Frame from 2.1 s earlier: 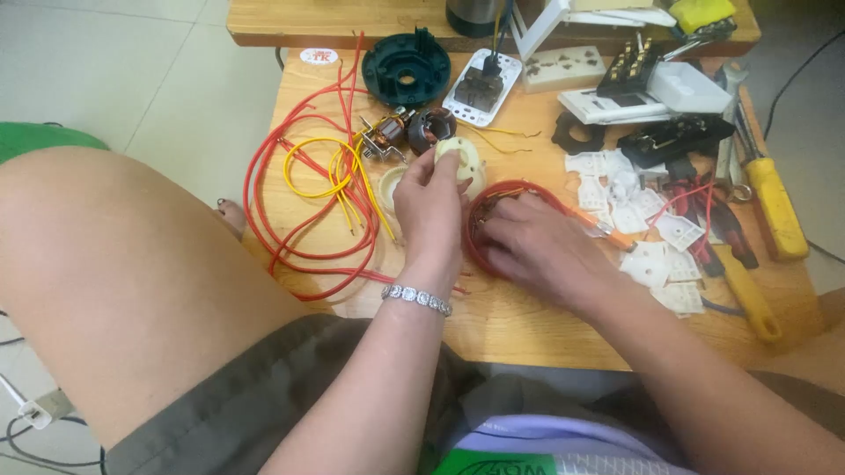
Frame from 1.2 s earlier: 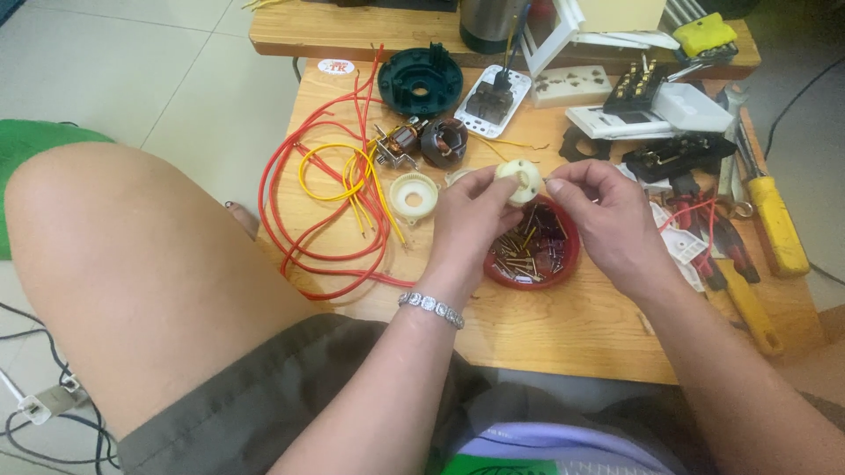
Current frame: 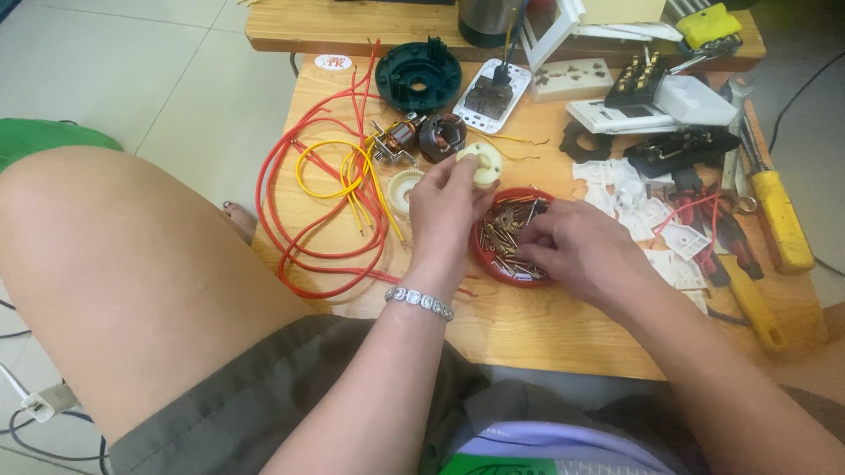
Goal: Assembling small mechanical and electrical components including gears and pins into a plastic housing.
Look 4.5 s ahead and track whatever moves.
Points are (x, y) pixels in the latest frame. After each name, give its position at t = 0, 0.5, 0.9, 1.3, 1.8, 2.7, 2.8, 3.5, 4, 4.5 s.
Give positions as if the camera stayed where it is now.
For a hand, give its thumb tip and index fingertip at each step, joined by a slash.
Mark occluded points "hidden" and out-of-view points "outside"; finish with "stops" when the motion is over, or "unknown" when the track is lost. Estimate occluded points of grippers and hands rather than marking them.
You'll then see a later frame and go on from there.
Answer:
cream plastic gear carrier: (479, 165) (502, 171) (518, 177) (537, 197) (540, 198) (548, 203) (550, 201) (541, 201) (547, 205) (541, 199)
left hand: (472, 155)/(463, 158) (486, 158)/(479, 167) (510, 171)/(502, 164) (534, 187)/(523, 181) (545, 185)/(535, 181) (553, 188)/(547, 182) (553, 187)/(546, 180) (539, 180)/(529, 184) (548, 187)/(535, 190) (534, 177)/(530, 188)
right hand: (524, 253)/(526, 246) (543, 208)/(549, 176) (563, 185)/(555, 170) (560, 175)/(570, 161) (549, 184)/(558, 166) (551, 193)/(561, 174) (550, 189)/(560, 169) (554, 189)/(556, 174) (552, 190)/(552, 172) (565, 172)/(556, 163)

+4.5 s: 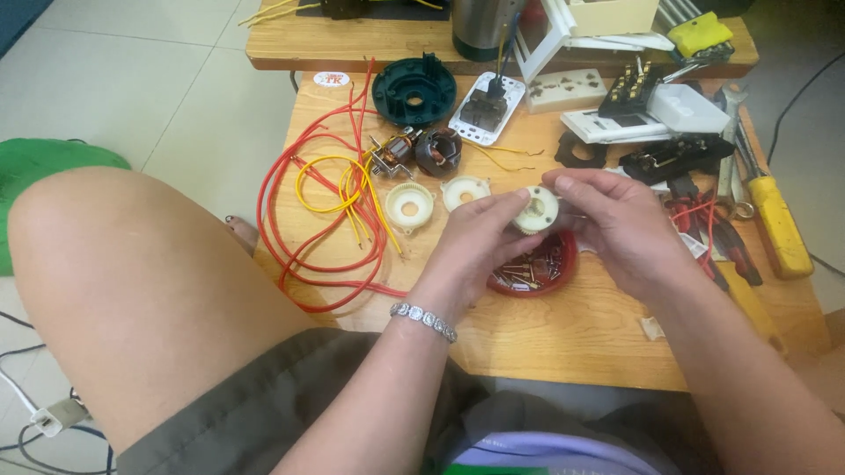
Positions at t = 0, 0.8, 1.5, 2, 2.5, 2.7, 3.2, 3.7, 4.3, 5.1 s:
cream plastic gear carrier: (535, 210) (486, 197) (477, 187) (480, 187) (477, 181) (474, 179) (470, 172) (472, 170) stops
thin orange-handled tool: hidden (583, 219) (535, 206) (541, 203) (545, 198) (547, 202) (541, 202) (540, 207) (543, 220) (530, 199)
left hand: (526, 189)/(524, 199) (481, 179)/(486, 186) (462, 166)/(473, 179) (479, 184)/(479, 175) (484, 185)/(472, 167) (486, 184)/(473, 167) (480, 174)/(464, 153) (482, 175)/(468, 154) (487, 176)/(473, 155) (490, 177)/(477, 152)
right hand: (556, 183)/(548, 174) (590, 241)/(605, 232) (555, 223)/(546, 211) (560, 214)/(543, 210) (564, 207)/(549, 211) (567, 203)/(547, 206) (543, 218)/(545, 203) (555, 199)/(535, 220) (548, 206)/(524, 221) (541, 214)/(533, 221)

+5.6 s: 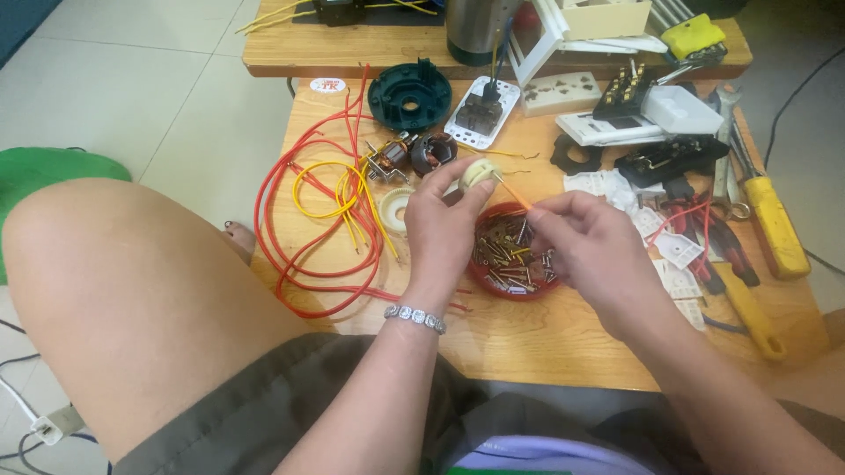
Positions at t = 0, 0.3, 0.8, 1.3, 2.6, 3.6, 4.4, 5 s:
thin orange-handled tool: (523, 202) (535, 222) (525, 208) (534, 219) (523, 206) (521, 206) stops
left hand: (491, 183)/(477, 159) (492, 184)/(478, 159) (495, 186)/(483, 161) (496, 186)/(484, 161) (470, 164)/(453, 156) (489, 194)/(473, 165) (486, 194)/(473, 170) (486, 197)/(476, 171)
right hand: (535, 212)/(529, 215) (542, 207)/(524, 221) (538, 217)/(524, 218) (541, 207)/(514, 216) (525, 214)/(512, 217) (531, 224)/(522, 205) stops

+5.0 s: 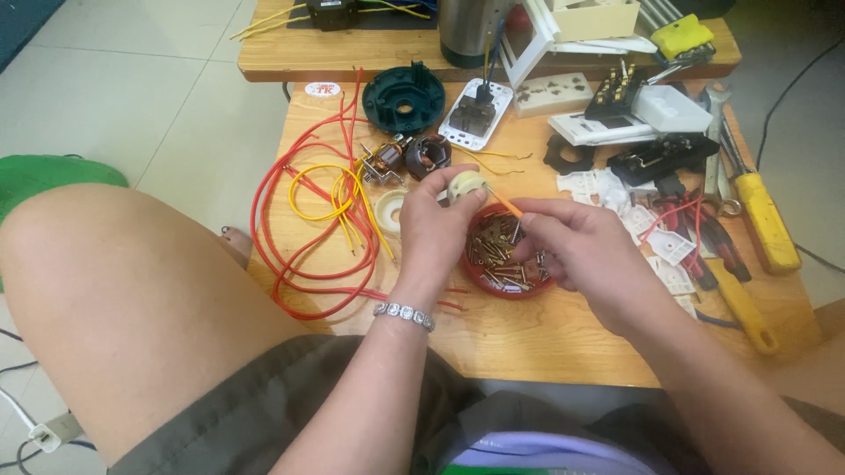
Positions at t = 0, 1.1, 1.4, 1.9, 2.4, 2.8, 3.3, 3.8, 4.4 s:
cream plastic gear carrier: (467, 189) (474, 186) (459, 180) (462, 181) (466, 182) (471, 189) (479, 192) (471, 180) (505, 205)
thin orange-handled tool: (512, 208) (526, 216) (533, 221) (513, 208) (513, 208) (516, 211) (522, 216) (534, 218) (563, 188)
left hand: (482, 197)/(472, 171) (490, 194)/(481, 168) (465, 175)/(451, 162) (473, 179)/(454, 159) (477, 183)/(462, 161) (486, 196)/(473, 169) (495, 201)/(484, 173) (484, 178)/(465, 158) (480, 173)/(500, 188)
right hand: (529, 221)/(514, 207) (546, 206)/(544, 210) (530, 196)/(514, 200) (517, 221)/(506, 207) (521, 221)/(509, 206) (528, 229)/(514, 218) (534, 223)/(513, 231) (535, 206)/(512, 209) (525, 198)/(523, 204)

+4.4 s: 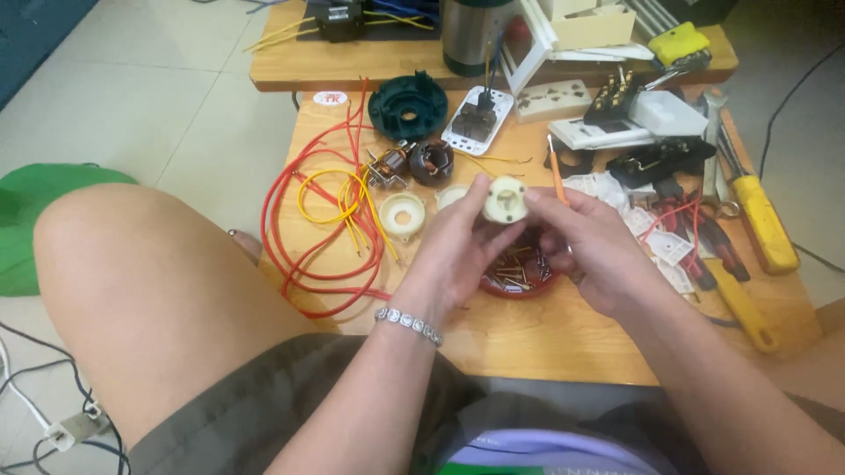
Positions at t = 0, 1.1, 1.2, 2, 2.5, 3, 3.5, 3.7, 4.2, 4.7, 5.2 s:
cream plastic gear carrier: (504, 201) (444, 187) (436, 187) (470, 204) (472, 208) (504, 209) (538, 203) (536, 205) (533, 213) (536, 214) (526, 205)
thin orange-handled tool: (557, 181) (570, 194) (556, 214) (612, 188) (594, 193) (627, 226) stops
cream plastic ring gear housing: (401, 215) (401, 215) (401, 215) (401, 215) (401, 215) (401, 215) (415, 208) (422, 208) (431, 209) (447, 209) (458, 209)
red bowl of screws and pins: (515, 255) (515, 255) (516, 250) (520, 206) (526, 194) stops
left hand: (480, 170)/(500, 185) (459, 173)/(438, 167) (438, 168)/(424, 173) (483, 202)/(469, 187) (486, 214)/(473, 190) (518, 235)/(509, 168) (439, 214)/(423, 180) (444, 217)/(433, 188) (451, 222)/(442, 192) (450, 228)/(455, 196) (462, 226)/(471, 202)
right hand: (523, 194)/(522, 200) (552, 215)/(560, 212) (545, 230)/(554, 229) (591, 195)/(601, 185) (596, 199)/(601, 178) (518, 203)/(521, 188) (539, 194)/(549, 180) (541, 195)/(551, 182) (547, 202)/(549, 189) (512, 232)/(526, 198) (518, 217)/(534, 190)

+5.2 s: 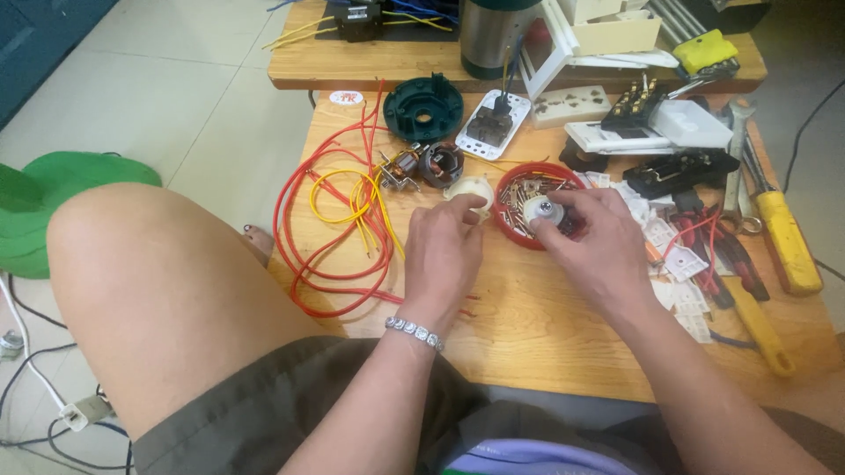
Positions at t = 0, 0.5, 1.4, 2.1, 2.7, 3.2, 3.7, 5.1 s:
cream plastic ring gear housing: (473, 214) (494, 218) (565, 177) (559, 197) stops
motor stator with wire leads: (441, 164) (441, 164) (441, 164) (441, 164) (443, 151) (445, 152) (496, 165) (551, 256)
motor rotor with metal bracket: (400, 168) (400, 168) (400, 168) (403, 161) (416, 182) (437, 221) (446, 238) (425, 249)
left hand: (476, 232)/(486, 207) (492, 233)/(506, 211) (460, 195)/(445, 169) (424, 184)/(386, 148) (431, 189)/(412, 174) (429, 190)/(420, 167) (438, 191)/(431, 163) (519, 279)/(527, 245)
right hand: (534, 225)/(552, 198) (528, 239)/(543, 194) (555, 206)/(574, 192) (569, 198)/(589, 180) (458, 182)/(468, 164) (456, 172)/(456, 160) (505, 187)/(510, 171) (541, 292)/(550, 226)

